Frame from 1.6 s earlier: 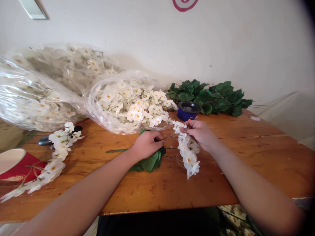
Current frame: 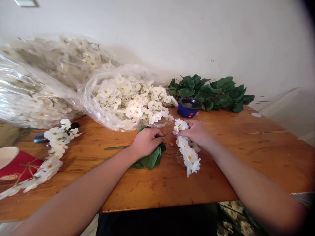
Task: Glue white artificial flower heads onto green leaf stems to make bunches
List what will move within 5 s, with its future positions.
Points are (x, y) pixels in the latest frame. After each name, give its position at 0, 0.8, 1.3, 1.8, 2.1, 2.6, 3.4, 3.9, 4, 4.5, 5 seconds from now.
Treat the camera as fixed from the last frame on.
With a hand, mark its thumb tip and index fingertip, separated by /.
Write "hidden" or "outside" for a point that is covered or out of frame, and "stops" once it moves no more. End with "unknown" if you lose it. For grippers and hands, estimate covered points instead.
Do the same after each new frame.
white flower sprig: (180, 127) (179, 127) (178, 129) (177, 131) (177, 130) (177, 134) (178, 133) (179, 130) (179, 130) (185, 126) (185, 128)
right hand: (174, 134)/(176, 130) (174, 135)/(174, 132) (174, 137)/(176, 136) (174, 138)/(175, 138) (174, 138)/(175, 139) (175, 142)/(173, 136) (171, 142)/(173, 137) (172, 137)/(175, 135) (172, 137)/(175, 135) (179, 133)/(182, 131) (185, 118)/(180, 111)

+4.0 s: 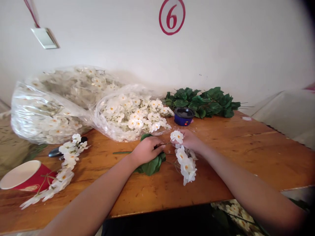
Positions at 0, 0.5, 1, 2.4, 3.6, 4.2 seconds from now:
green leaf stem bunch with white flowers: (155, 163) (158, 156) (158, 160) (155, 157) stops
white flower sprig: hidden hidden hidden (159, 128) (155, 131) (153, 137)
left hand: (165, 147)/(163, 150) (162, 140)/(157, 149) (165, 150)/(159, 149) (163, 143)/(161, 141) (161, 139)/(160, 140) (159, 140)/(162, 135)
right hand: (171, 144)/(174, 142) (176, 140)/(179, 138) (179, 126)/(175, 121) (165, 123)/(164, 122) (159, 138)/(157, 129) (157, 143)/(150, 137)

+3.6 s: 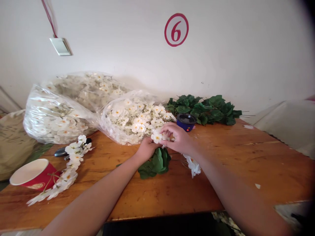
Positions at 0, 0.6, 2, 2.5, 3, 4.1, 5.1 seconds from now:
white flower sprig: (158, 136) (157, 141) (184, 113) (187, 109) (192, 105) (172, 133) (171, 136)
left hand: (164, 143)/(163, 144) (162, 144)/(165, 140) (164, 150)/(160, 153) (163, 150)/(160, 153) (163, 150)/(160, 153) (165, 152)/(160, 151) (165, 149)/(159, 151)
right hand: (163, 142)/(161, 133) (160, 147)/(153, 141) (185, 113)/(186, 113) (188, 109)/(189, 110) (194, 104)/(196, 106) (175, 133)/(180, 137) (172, 137)/(177, 140)

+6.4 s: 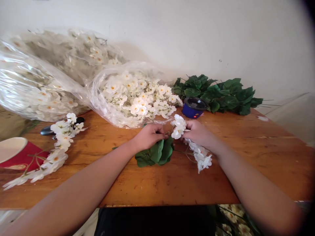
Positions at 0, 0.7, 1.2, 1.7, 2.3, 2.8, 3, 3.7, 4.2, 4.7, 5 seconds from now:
green leaf stem bunch with white flowers: (159, 151) (159, 151) (159, 150) (160, 150) (160, 151) (159, 151) (159, 151) (158, 150) (159, 147) (163, 133) (162, 135)
white flower sprig: (178, 127) (175, 123) (175, 123) (173, 124) (173, 125) (171, 127) (171, 128) (170, 125) (171, 117) hidden hidden
left hand: (168, 137)/(162, 138) (169, 137)/(162, 139) (169, 137)/(162, 138) (169, 138)/(163, 139) (169, 138)/(163, 140) (167, 140)/(166, 141) (165, 139)/(164, 142) (166, 137)/(162, 139) (166, 129)/(161, 136) (159, 115)/(158, 122) (158, 115)/(155, 123)
right hand: (176, 136)/(172, 131) (173, 131)/(172, 130) (173, 131)/(173, 130) (172, 132)/(170, 131) (171, 133)/(170, 130) (171, 134)/(169, 133) (171, 134)/(169, 134) (170, 131)/(168, 130) (184, 119)/(183, 113) (210, 106)/(195, 112) (219, 120)/(186, 118)

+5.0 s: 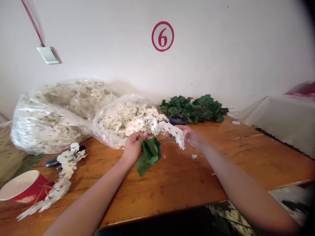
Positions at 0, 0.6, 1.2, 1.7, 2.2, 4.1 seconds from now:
green leaf stem bunch with white flowers: (152, 149) (154, 142) (163, 148) (171, 144) (165, 140) (149, 157)
left hand: (147, 134)/(146, 140) (144, 136)/(145, 139) (151, 138)/(156, 146) (159, 147)/(160, 142) (153, 141)/(154, 149) unknown
right hand: (184, 133)/(169, 133) (180, 126)/(175, 125) (164, 138)/(162, 139) (172, 133)/(170, 132) (167, 139)/(169, 134) (154, 152)/(153, 151)

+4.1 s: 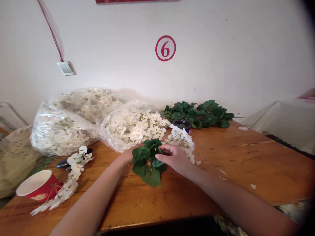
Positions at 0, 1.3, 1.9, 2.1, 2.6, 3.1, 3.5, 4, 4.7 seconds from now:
green leaf stem bunch with white flowers: (152, 161) (167, 169) (166, 169) (165, 169) stops
white flower sprig: hidden hidden hidden hidden (158, 132) (148, 142) (148, 145) (151, 154) (176, 119)
right hand: (157, 156)/(156, 155) (165, 157)/(164, 156) (161, 134)/(156, 133) (161, 133)/(160, 133) (164, 136)/(165, 139) (160, 150)/(157, 152) (156, 154)/(159, 136) (150, 168)/(147, 148) (174, 118)/(176, 121)

